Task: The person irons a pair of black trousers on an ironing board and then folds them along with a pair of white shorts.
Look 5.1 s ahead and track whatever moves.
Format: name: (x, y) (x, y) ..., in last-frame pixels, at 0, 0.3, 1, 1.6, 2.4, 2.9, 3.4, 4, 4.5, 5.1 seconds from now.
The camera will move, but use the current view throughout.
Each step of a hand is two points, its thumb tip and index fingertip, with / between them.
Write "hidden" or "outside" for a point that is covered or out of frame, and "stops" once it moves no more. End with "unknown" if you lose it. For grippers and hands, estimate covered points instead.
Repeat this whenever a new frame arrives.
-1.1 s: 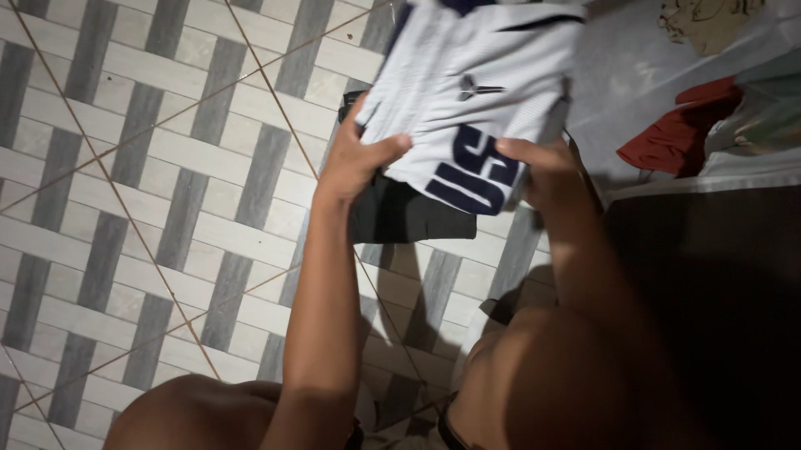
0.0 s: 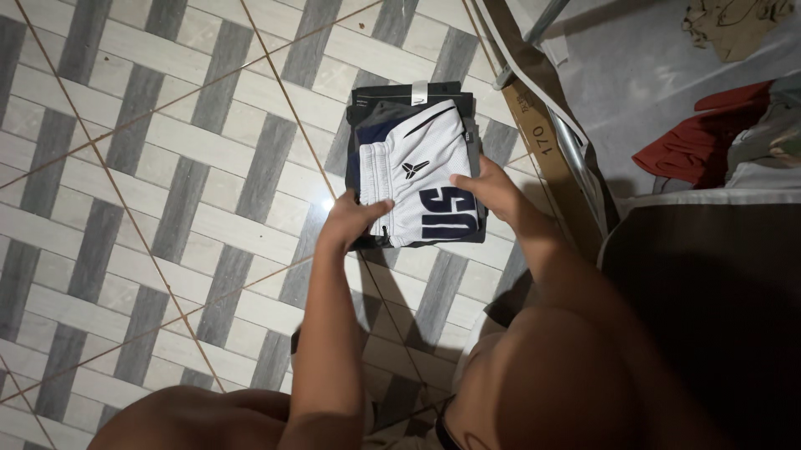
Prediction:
white shorts with navy lettering: (418, 179) (414, 177) (419, 157) (420, 160) (575, 119) (785, 72) (670, 67) (710, 51) hidden hidden
stack of folded dark clothes: (412, 162) (412, 162) (412, 162) (421, 167) outside outside (685, 81) (732, 49) hidden hidden
left hand: (392, 206)/(359, 198) (389, 179)/(358, 167) (394, 133)/(354, 93) (390, 159)/(353, 170) (491, 127)/(488, 67) (755, 12)/outside (626, 60)/(618, 26) (624, 52)/outside unknown
right hand: (451, 179)/(453, 160) (447, 185)/(449, 162) (454, 233)/(451, 237) (449, 166)/(460, 169) (629, 190)/(653, 122) (736, 166)/(754, 159) (662, 136)/(669, 149) (626, 126)/(712, 106) unknown

